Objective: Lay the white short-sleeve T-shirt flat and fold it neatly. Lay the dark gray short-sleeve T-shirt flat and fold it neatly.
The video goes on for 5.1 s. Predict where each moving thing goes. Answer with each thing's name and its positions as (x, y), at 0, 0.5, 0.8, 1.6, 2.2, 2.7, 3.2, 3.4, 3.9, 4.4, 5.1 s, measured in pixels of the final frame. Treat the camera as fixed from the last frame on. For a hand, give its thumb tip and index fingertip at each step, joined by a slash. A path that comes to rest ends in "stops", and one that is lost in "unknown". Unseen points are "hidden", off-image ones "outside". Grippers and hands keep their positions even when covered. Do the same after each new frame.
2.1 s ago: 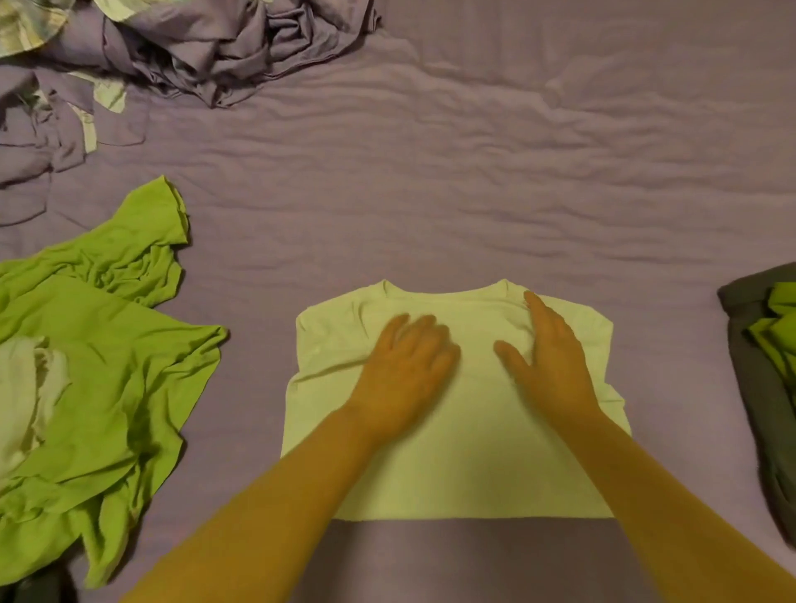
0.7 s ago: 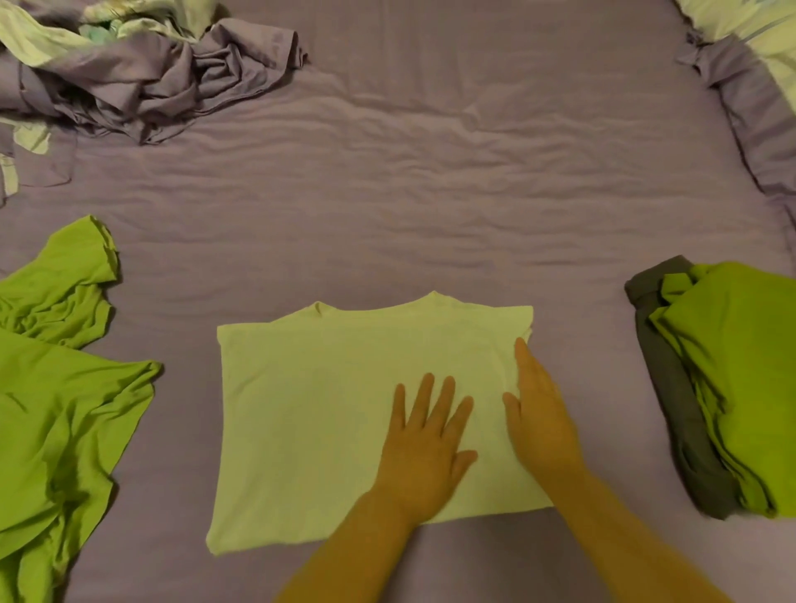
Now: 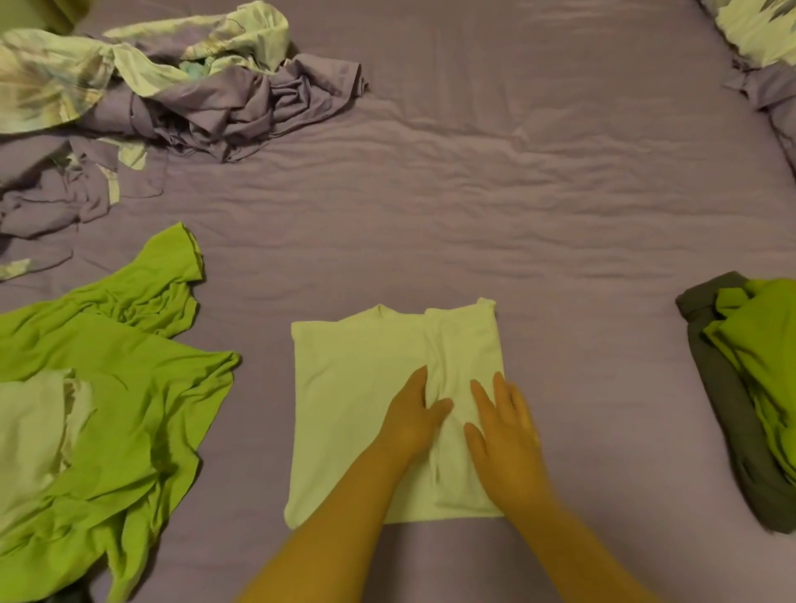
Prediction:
white short-sleeve T-shirt: (398, 414) (369, 418) (367, 420) (711, 394) outside outside outside stops
dark gray short-sleeve T-shirt: (68, 596) (68, 596) (68, 596) (68, 596) (68, 596) (68, 596) (68, 596) (68, 596) (68, 596) (68, 596) outside
left hand: (453, 391)/(434, 366) (329, 406)/(312, 375) (332, 402)/(291, 392) (644, 344)/(626, 338) outside outside outside/(725, 557) outside outside outside outside
right hand: (468, 413)/(481, 372) (423, 423)/(452, 387) (417, 421)/(436, 405) (724, 375)/(722, 343) outside outside outside outside/(684, 557) outside outside outside

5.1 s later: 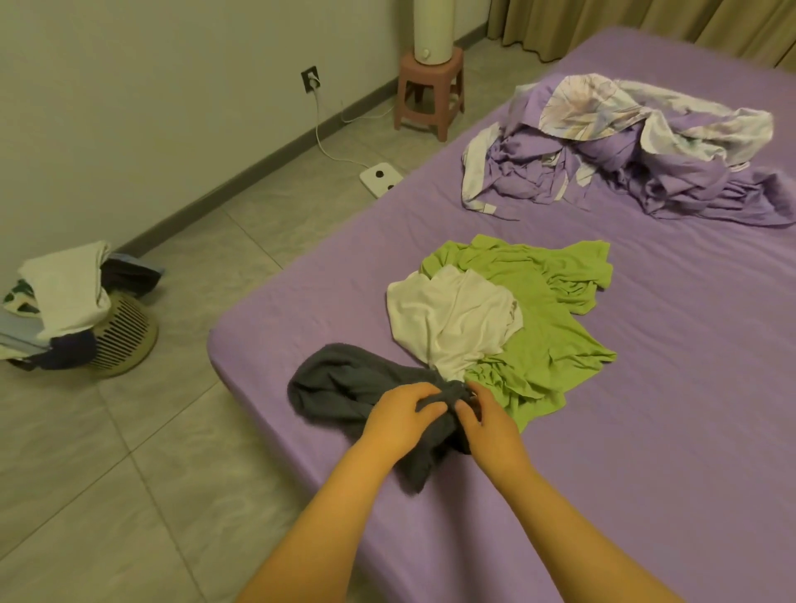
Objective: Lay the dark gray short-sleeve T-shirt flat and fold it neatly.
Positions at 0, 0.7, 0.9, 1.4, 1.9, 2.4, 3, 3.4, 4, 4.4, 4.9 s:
dark gray short-sleeve T-shirt: (386, 404) (740, 412) outside hidden outside outside hidden outside hidden hidden outside
left hand: (443, 400)/(447, 398) outside unknown

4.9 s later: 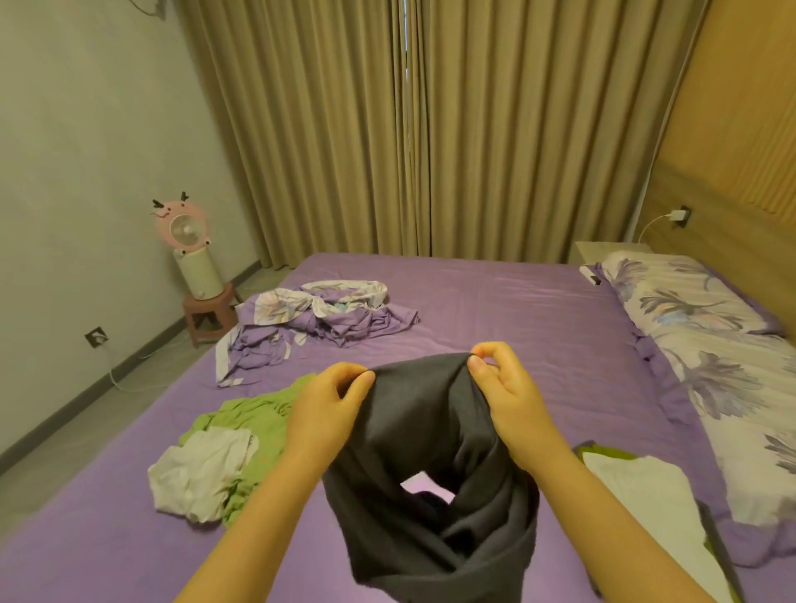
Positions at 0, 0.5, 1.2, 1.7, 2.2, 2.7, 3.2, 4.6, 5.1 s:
dark gray short-sleeve T-shirt: (433, 472) (516, 478) (435, 486) (465, 469) (478, 498) (484, 489) (427, 465) (440, 470) (424, 471)
left hand: (373, 372)/(375, 376) (437, 394)/(452, 391) (444, 347)/(463, 347) (370, 431)/(370, 402) (510, 397)/(505, 400) (429, 341)/(430, 358) (426, 319)/(445, 341) (447, 323)/(444, 296) (388, 332)/(383, 307)
right hand: (469, 357)/(462, 362) (573, 336)/(571, 340) (443, 401)/(436, 394) (497, 334)/(494, 350) (506, 359)/(496, 363) (535, 437)/(516, 414) (491, 429)/(492, 412) (462, 434)/(477, 399) (444, 309)/(442, 312)

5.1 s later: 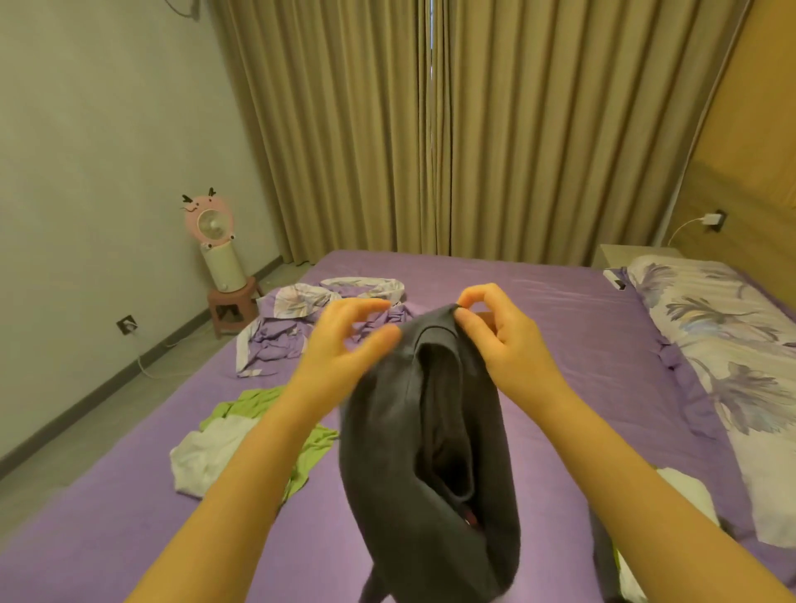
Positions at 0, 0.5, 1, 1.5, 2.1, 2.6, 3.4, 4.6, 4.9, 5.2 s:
dark gray short-sleeve T-shirt: (429, 466) (476, 469) (468, 481) (421, 502) (377, 493) (478, 518) (464, 506) (410, 478) (420, 488) (443, 491)
left hand: (399, 329)/(395, 304) (438, 322)/(451, 331) (470, 450)/(452, 437) (426, 353)/(436, 366) (353, 382)/(341, 361) (441, 478)/(448, 448) (453, 354)/(451, 377) (430, 368)/(431, 355) (384, 477)/(390, 440) (367, 421)/(363, 422)
right hand: (455, 308)/(453, 311) (491, 403)/(477, 398) (480, 362)/(460, 362) (451, 445)/(454, 443) (419, 409)/(400, 408) (480, 379)/(463, 385) (494, 362)/(497, 368) (437, 382)/(421, 358) (466, 338)/(463, 340) (511, 348)/(509, 353)

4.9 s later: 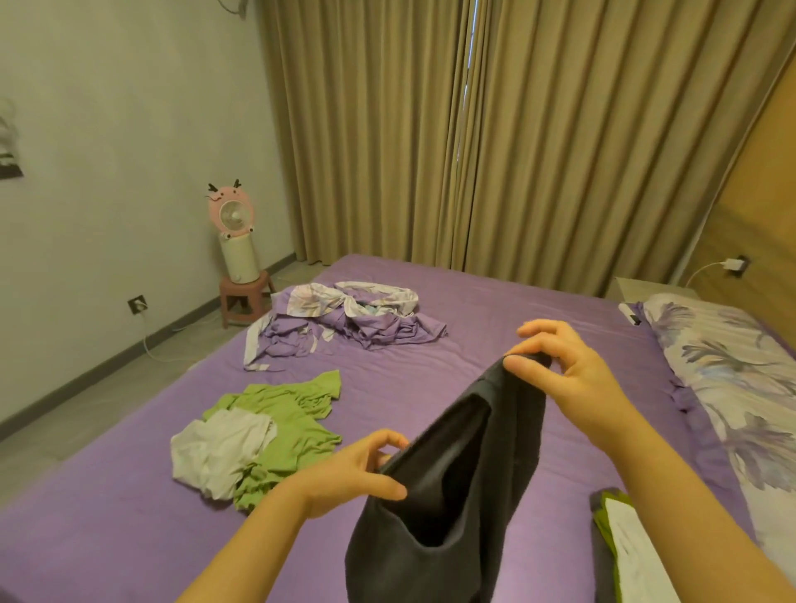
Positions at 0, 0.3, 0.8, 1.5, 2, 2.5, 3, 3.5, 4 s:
dark gray short-sleeve T-shirt: (445, 510) (464, 514) (441, 506) outside outside outside (425, 580) (432, 522) (434, 523)
left hand: (406, 493)/(413, 455) (391, 432)/(386, 433) (380, 390)/(396, 380) (261, 407)/(271, 407) (268, 406)/(278, 393) (363, 489)/(366, 487) (375, 468)/(378, 471) (408, 427)/(407, 426) (451, 490)/(448, 473)
right hand: (507, 361)/(504, 362) (545, 375)/(543, 380) (603, 389)/(594, 398) (544, 508)/(537, 512) (527, 579)/(532, 591) (515, 570)/(521, 588) (512, 529)/(513, 540) (513, 468)/(520, 477) (467, 492)/(477, 479)

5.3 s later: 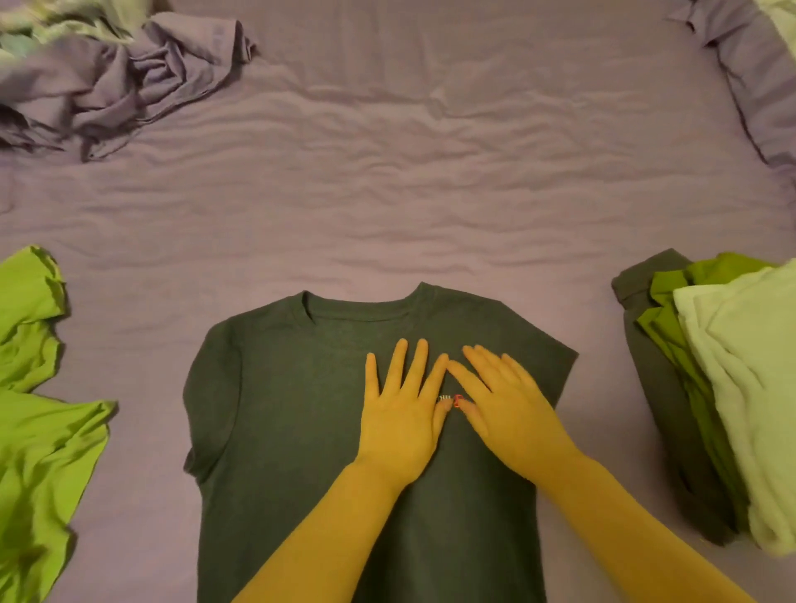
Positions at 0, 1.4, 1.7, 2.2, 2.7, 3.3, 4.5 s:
dark gray short-sleeve T-shirt: (373, 479) (356, 470) (339, 474) (357, 498) (381, 548) (374, 590) (366, 601)
left hand: (448, 404)/(436, 366) (247, 383)/(246, 377) (151, 357)/(142, 357) (221, 440)/(153, 372) outside/(188, 561) outside outside
right hand: (473, 412)/(466, 368) (257, 354)/(268, 326) (229, 384)/(246, 341) (241, 433)/(255, 375) outside outside outside

